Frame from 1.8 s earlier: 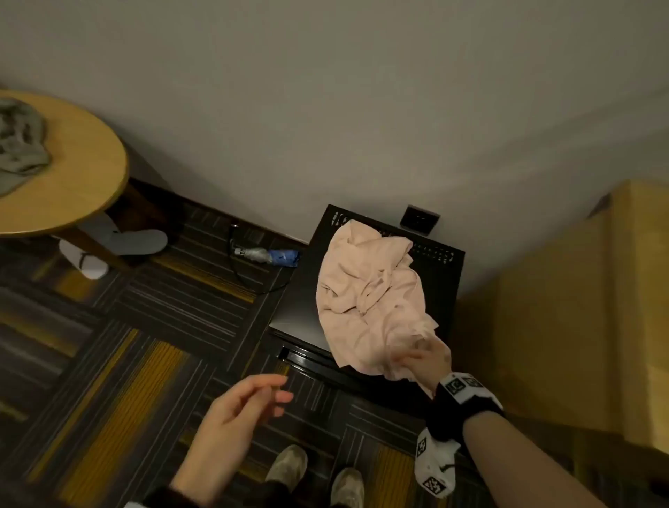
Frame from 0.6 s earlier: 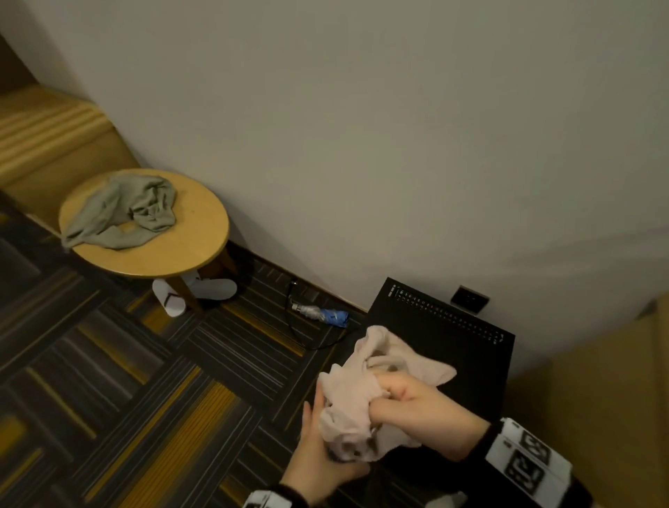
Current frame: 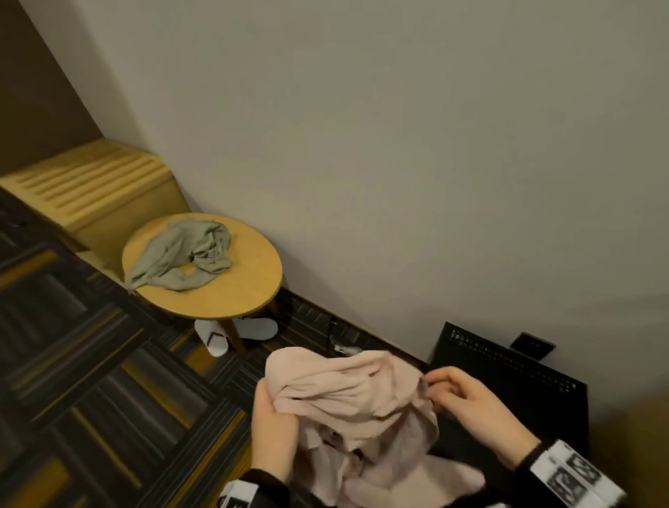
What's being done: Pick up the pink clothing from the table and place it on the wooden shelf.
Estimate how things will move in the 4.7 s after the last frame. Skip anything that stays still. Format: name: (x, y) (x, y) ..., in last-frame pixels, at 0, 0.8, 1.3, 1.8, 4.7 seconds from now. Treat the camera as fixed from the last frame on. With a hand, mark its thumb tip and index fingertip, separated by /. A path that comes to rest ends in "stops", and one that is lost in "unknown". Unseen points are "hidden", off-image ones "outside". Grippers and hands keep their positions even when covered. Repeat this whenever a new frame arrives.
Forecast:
pink garment: (361, 419) (127, 303) (119, 220) (108, 198) hidden
left hand: (294, 383)/(292, 376) (89, 262)/(110, 265) (57, 157)/(43, 135) (35, 153)/(32, 138) unknown
right hand: (426, 395)/(417, 385) (303, 289)/(295, 290) (157, 255)/(165, 218) (152, 196)/(154, 197) unknown

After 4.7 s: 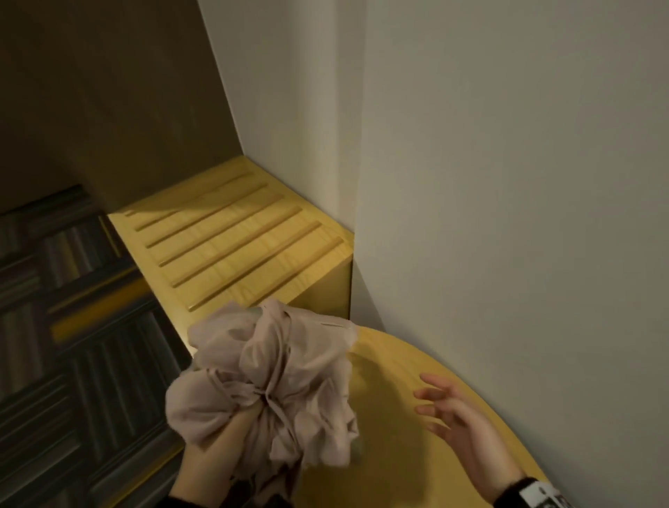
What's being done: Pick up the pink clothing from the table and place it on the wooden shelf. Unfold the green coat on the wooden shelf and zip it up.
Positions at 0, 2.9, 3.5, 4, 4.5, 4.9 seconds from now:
pink garment: hidden (147, 110) (158, 138) stops
green zip-up coat: hidden (183, 182) (194, 167) (184, 153) (140, 5) (196, 118)

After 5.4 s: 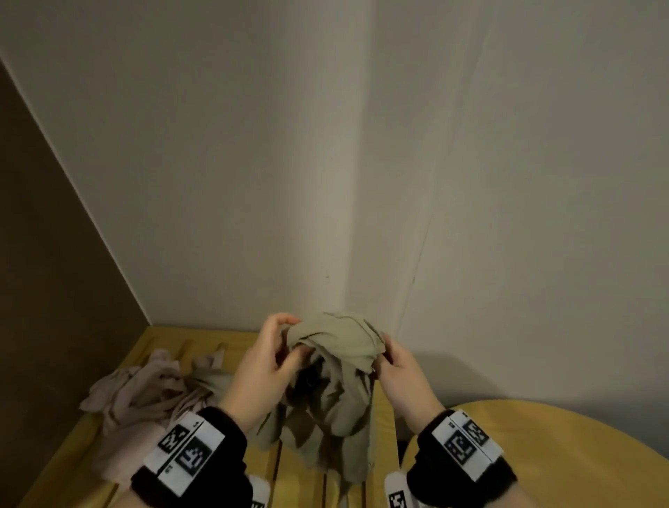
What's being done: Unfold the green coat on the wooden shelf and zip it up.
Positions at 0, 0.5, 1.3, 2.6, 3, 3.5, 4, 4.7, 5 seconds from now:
pink garment: (148, 406) (148, 406) (145, 399) (115, 385) (115, 362) (123, 376) (128, 362) (122, 376) (120, 376)
green zip-up coat: (332, 388) (323, 338) (268, 401) (284, 406) (277, 406) (279, 414) (285, 416) (295, 420) (284, 421)
left hand: (307, 346)/(304, 323) (267, 365)/(271, 366) (140, 463)/(148, 415) (93, 371)/(97, 359) (112, 375)/(113, 355) (155, 442)/(155, 425) (111, 392)/(92, 372) (140, 418)/(133, 407) (153, 434)/(152, 434)
right hand: (363, 342)/(352, 333) (378, 277)/(359, 266) (255, 397)/(257, 392) (244, 442)/(236, 442) (247, 431)/(232, 434) (249, 445)/(239, 445) (254, 452)/(255, 452) (279, 468)/(289, 432) (272, 466)/(272, 462)

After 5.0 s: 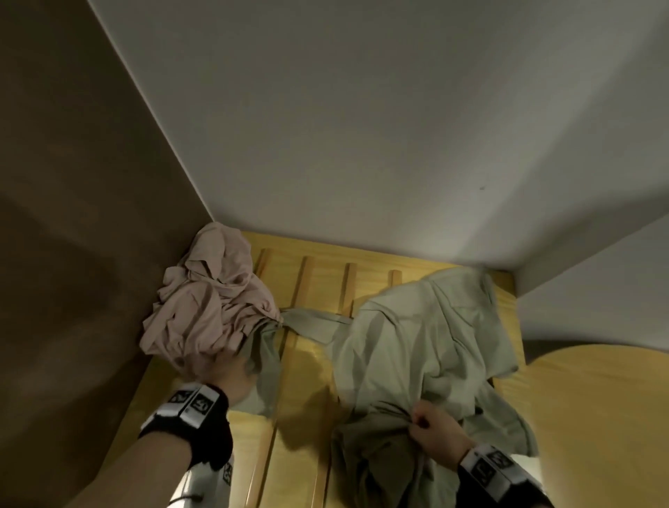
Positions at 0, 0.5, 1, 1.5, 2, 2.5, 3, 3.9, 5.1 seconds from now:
pink garment: (209, 304) (174, 394) stops
green zip-up coat: (418, 377) (434, 410) (593, 477) outside outside outside hidden outside hidden
left hand: (255, 367)/(251, 362) (408, 398)/(403, 365) (646, 216)/outside unknown
right hand: (407, 426)/(413, 427) (410, 356)/(420, 369) outside outside unknown

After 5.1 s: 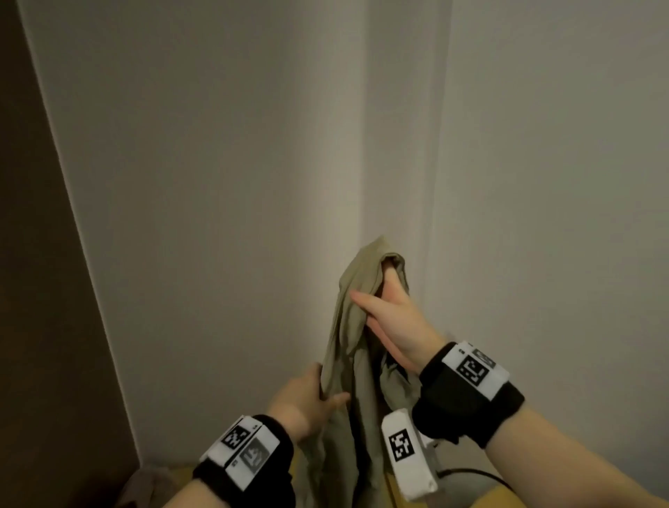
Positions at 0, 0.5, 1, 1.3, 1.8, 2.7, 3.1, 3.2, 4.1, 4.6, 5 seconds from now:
green zip-up coat: (353, 382) (345, 400) (328, 395) (341, 395) (352, 391) (359, 421) (356, 411) (345, 403) (355, 432) (352, 437) (357, 443)
left hand: (351, 392)/(334, 370) (267, 303)/(276, 289) (301, 274)/(322, 261) (274, 266)/(290, 237) (269, 287)/(282, 267) (350, 328)/(344, 343) (306, 285)/(297, 298) (295, 276)/(288, 288) (306, 275)/(304, 292) (362, 288)/(375, 319) (353, 277)/(357, 297)
right hand: (347, 292)/(359, 256) (398, 320)/(395, 330) (348, 411)/(346, 387) (401, 360)/(390, 354) (431, 294)/(417, 301) (343, 359)/(331, 324) (380, 412)/(373, 386) (390, 407)/(386, 392) (396, 310)/(403, 303) (353, 312)/(339, 304) (332, 358)/(361, 282)

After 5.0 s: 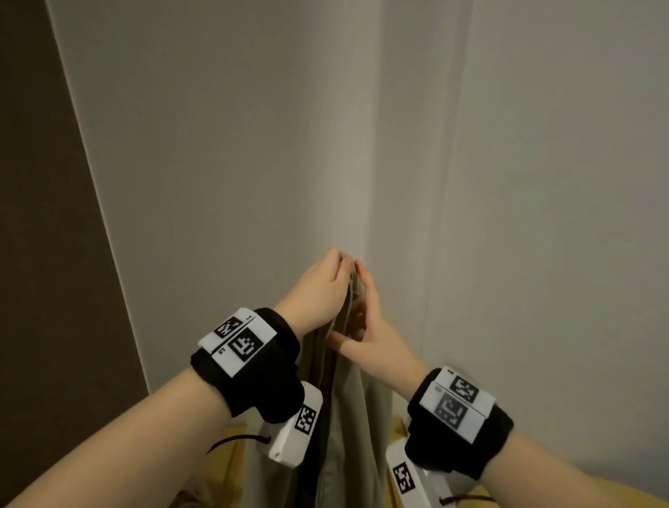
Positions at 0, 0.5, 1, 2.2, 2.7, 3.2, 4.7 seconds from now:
green zip-up coat: (340, 414) (335, 403) (323, 377) (333, 411) (362, 430) (352, 424) (329, 405)
left hand: (348, 253)/(350, 273) (346, 246)/(345, 262) (287, 236)/(290, 251) (216, 253)/(214, 262) (342, 357)/(347, 344) (386, 389)/(368, 334) (334, 327)/(325, 336)
right hand: (322, 331)/(355, 258) (327, 361)/(327, 331) (373, 372)/(365, 371) (425, 385)/(431, 409) (362, 347)/(366, 358) (354, 350)/(345, 350) (338, 323)/(338, 317)

